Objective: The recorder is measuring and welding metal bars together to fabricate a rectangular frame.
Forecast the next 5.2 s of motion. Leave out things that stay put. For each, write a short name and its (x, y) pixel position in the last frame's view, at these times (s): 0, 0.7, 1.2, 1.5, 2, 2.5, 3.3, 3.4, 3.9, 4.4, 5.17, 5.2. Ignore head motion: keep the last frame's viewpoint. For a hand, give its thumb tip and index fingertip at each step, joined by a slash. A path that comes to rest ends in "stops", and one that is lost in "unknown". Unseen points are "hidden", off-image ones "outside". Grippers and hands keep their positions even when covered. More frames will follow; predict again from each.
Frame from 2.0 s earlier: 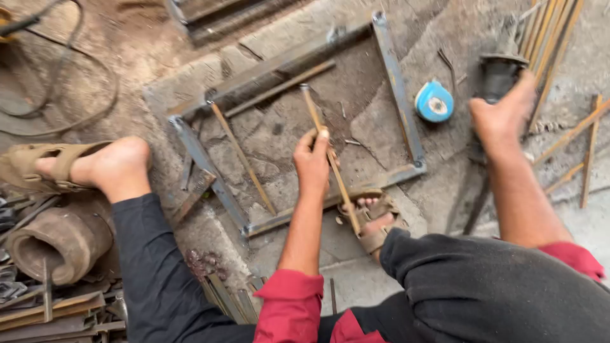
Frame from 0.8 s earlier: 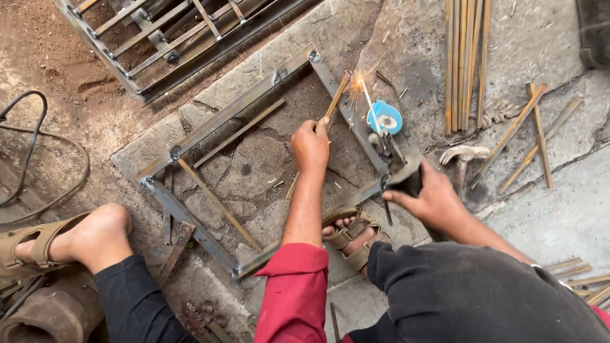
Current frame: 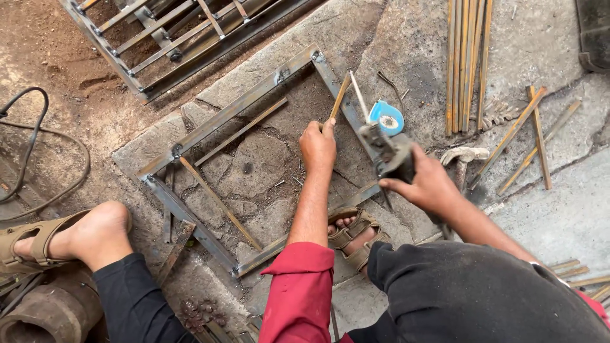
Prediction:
rusty orange square metal rod: (324, 137) (328, 137) (329, 136) (329, 135) (329, 135) (330, 135) (313, 143) (311, 145) (318, 144) stops
black welding electrode holder: (404, 166) (402, 164) (400, 163) (401, 162) (401, 162) (412, 160) (419, 106) stops
left hand: (332, 119)/(324, 133) (334, 119)/(328, 133) (333, 119)/(328, 132) (333, 119)/(328, 132) (333, 120)/(327, 133) (329, 122)/(335, 130) (308, 138)/(312, 134) (306, 138)/(311, 136) (314, 137)/(317, 135) stops
right hand: (381, 185)/(403, 144) (380, 181)/(402, 137) (379, 182)/(398, 139) (380, 182)/(399, 139) (380, 180)/(400, 137) (387, 174)/(408, 134) (383, 149)/(382, 113) (383, 147)/(381, 112) (382, 145)/(382, 111) (382, 144)/(383, 111) (340, 185)/(347, 171) (338, 188)/(346, 173)

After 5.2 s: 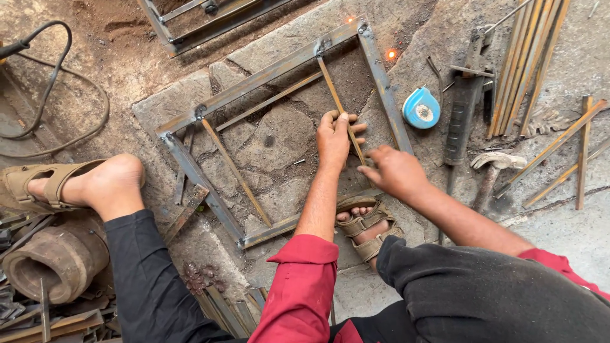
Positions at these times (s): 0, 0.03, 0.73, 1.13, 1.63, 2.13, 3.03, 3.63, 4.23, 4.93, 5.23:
rusty orange square metal rod: (345, 122) (345, 123) (349, 121) (347, 120) (348, 121) (343, 119) (340, 121) (337, 121) (359, 160) (391, 278) (391, 278)
left hand: (343, 114)/(345, 112) (343, 114)/(346, 113) (344, 114)/(347, 112) (342, 114)/(349, 112) (344, 115)/(352, 115) (344, 115)/(352, 115) (346, 111)/(349, 113) (347, 113)/(349, 114) (310, 176)/(301, 165) (302, 259)/(301, 246) (272, 274)/(276, 264)
right hand: (363, 168)/(372, 154) (360, 171)/(370, 157) (360, 169)/(369, 158) (359, 167)/(372, 160) (361, 168)/(373, 160) (363, 175)/(367, 159) (362, 173)/(363, 158) (360, 173)/(360, 158) (356, 173)/(357, 160) (409, 210)/(403, 196) (457, 269)/(450, 253)

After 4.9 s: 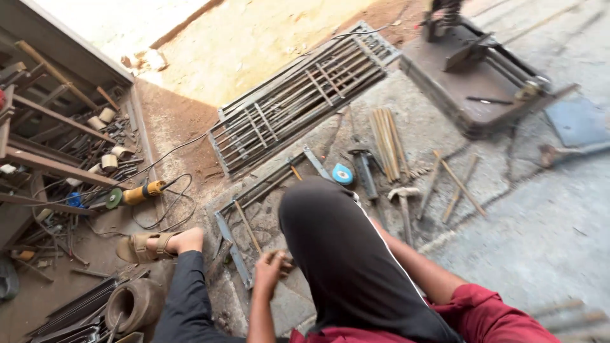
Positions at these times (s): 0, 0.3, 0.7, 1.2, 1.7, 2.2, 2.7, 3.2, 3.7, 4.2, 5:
rusty orange square metal rod: (298, 176) (298, 176) (298, 176) (298, 176) (258, 171) (256, 163) (260, 164) (262, 165) (262, 163) (262, 147) (266, 141)
black welding electrode holder: (362, 166) (362, 166) (362, 166) (362, 166) (362, 166) (362, 166) (362, 166) (362, 166) (362, 166) (362, 166) (355, 191)
left hand: (280, 251)/(281, 249) (257, 234)/(261, 235) (254, 207)/(258, 206) (276, 206)/(279, 208) (282, 184)/(277, 188) (284, 180)/(278, 185) (286, 181)/(280, 184) (287, 180)/(285, 183) (287, 178)/(287, 182) (288, 170)/(285, 172) (284, 168)/(283, 166)
right hand: (353, 230)/(350, 223) (391, 267)/(388, 262) (403, 231)/(399, 222) (365, 180)/(352, 177) (360, 201)/(354, 197) (349, 195)/(344, 193) (347, 195)/(344, 192) (340, 193)/(337, 190) (339, 193)/(337, 191) (331, 186)/(341, 162) (331, 173)/(348, 164)

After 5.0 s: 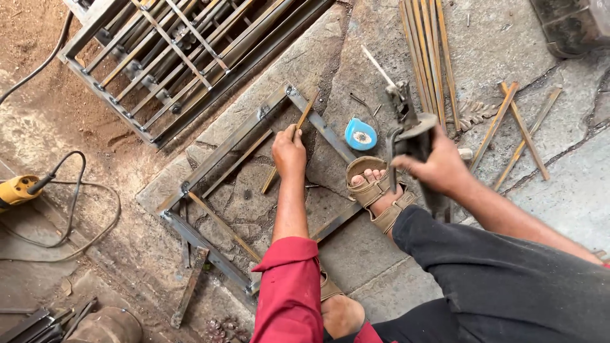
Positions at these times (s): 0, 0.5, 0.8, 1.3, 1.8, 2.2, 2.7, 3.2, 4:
rusty orange square metal rod: (290, 142) (294, 144) (293, 144) (291, 149) (294, 144) (295, 145) (295, 146) (296, 147) (307, 184)
black welding electrode holder: (419, 149) (386, 139) (382, 135) (380, 150) (392, 138) (392, 141) (392, 141) (392, 140) (411, 113)
left hand: (298, 130)/(293, 125) (298, 132)/(294, 127) (297, 133)/(292, 128) (298, 134)/(294, 129) (299, 135)/(296, 132) (300, 137)/(296, 131) (300, 136)/(295, 131) (302, 136)/(298, 131) (303, 168)/(304, 171)
right hand: (400, 152)/(417, 120) (372, 163)/(379, 115) (367, 155)/(377, 109) (370, 178)/(377, 126) (379, 159)/(390, 114) (379, 161)/(385, 120) (378, 163)/(385, 118) (380, 160)/(387, 118) (404, 134)/(413, 92)

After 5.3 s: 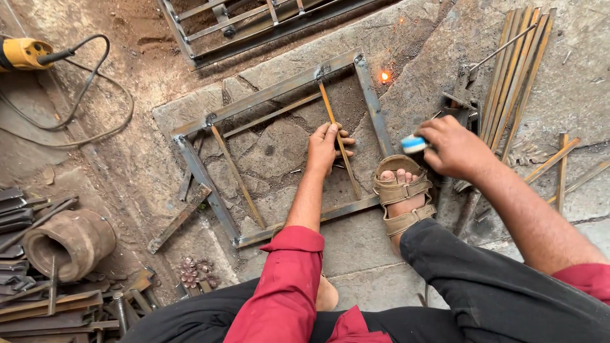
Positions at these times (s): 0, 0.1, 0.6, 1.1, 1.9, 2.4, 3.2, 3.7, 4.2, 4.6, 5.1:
black welding electrode holder: (456, 118) (456, 118) (456, 118) (456, 126) (378, 139) (372, 145) (368, 147) (367, 148) (444, 115) (459, 126) (459, 126)
blue and white tape measure: (416, 144) (415, 145) (413, 143) (396, 114) (396, 114) (396, 114) (396, 114) (396, 114) (396, 114) (396, 114) (401, 115)
right hand: (426, 149)/(420, 130) (426, 156)/(419, 136) (431, 151)/(428, 125) (440, 145)/(480, 111) (365, 156)/(375, 117) (363, 164)/(373, 124) (361, 166)/(372, 126) (363, 168)/(374, 125) (439, 132)/(466, 93) (437, 131)/(444, 97) (415, 126)/(393, 108)

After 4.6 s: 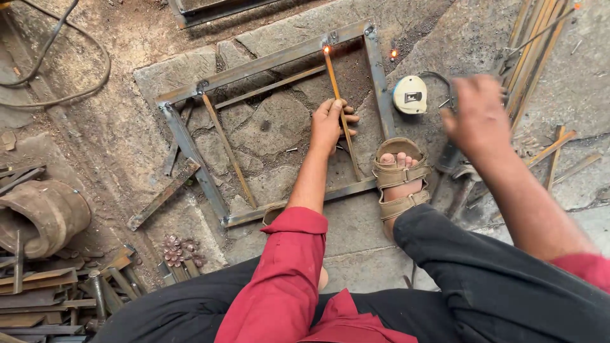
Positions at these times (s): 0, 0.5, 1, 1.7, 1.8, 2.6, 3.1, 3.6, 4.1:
blue and white tape measure: (411, 94) (410, 96) (433, 119) (429, 137) (427, 138) (422, 144) (447, 149) (407, 77) (434, 42)
grey-brown square metal rod: (270, 88) (270, 88) (270, 88) (264, 83) (265, 82) (268, 83) (272, 84) (278, 101) (278, 101)
left hand: (339, 101)/(346, 103) (336, 102)/(342, 103) (264, 84)/(276, 95) (258, 78)/(266, 82) (259, 78)/(267, 82) (262, 78)/(271, 79) (269, 83)/(282, 90) (334, 96)/(335, 96) (343, 129)/(335, 132)
right hand: (444, 115)/(456, 79) (421, 108)/(401, 87) (422, 137)/(433, 99) (419, 153)/(429, 117) (418, 153)/(427, 118) (411, 160)/(425, 124) (457, 134)/(429, 136) (399, 89)/(381, 74) (434, 49)/(416, 45)

